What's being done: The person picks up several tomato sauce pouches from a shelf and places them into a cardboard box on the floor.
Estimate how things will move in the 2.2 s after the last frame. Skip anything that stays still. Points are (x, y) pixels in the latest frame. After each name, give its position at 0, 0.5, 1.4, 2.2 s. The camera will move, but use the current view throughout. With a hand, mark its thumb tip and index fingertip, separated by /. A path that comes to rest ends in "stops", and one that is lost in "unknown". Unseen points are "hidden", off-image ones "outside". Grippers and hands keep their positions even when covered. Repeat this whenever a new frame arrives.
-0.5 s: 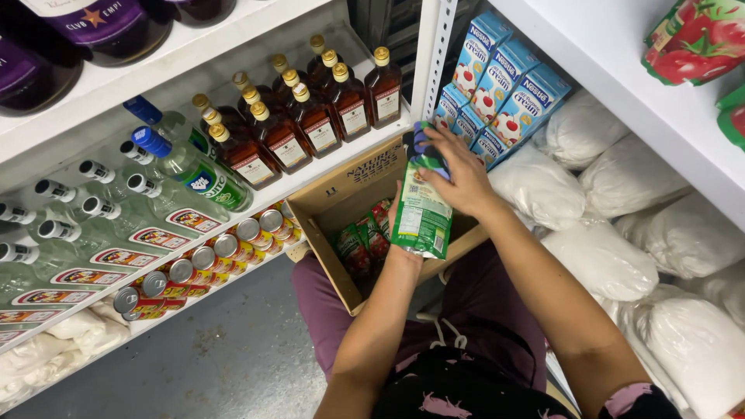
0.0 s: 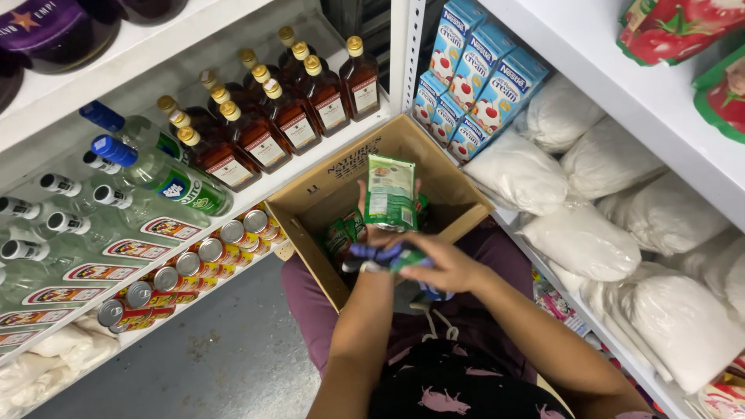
green tomato sauce pouch: (391, 194) (390, 199) (393, 187) (463, 188)
blue and green cloth: (390, 260) (475, 185) (478, 187) hidden
left hand: (357, 179)/(393, 166) (358, 182)/(390, 166) (363, 167)/(379, 146) (424, 136)/(429, 133)
right hand: (407, 271)/(396, 243) (461, 180)/(468, 166) (431, 169)/(432, 148) (524, 186)/(457, 140)

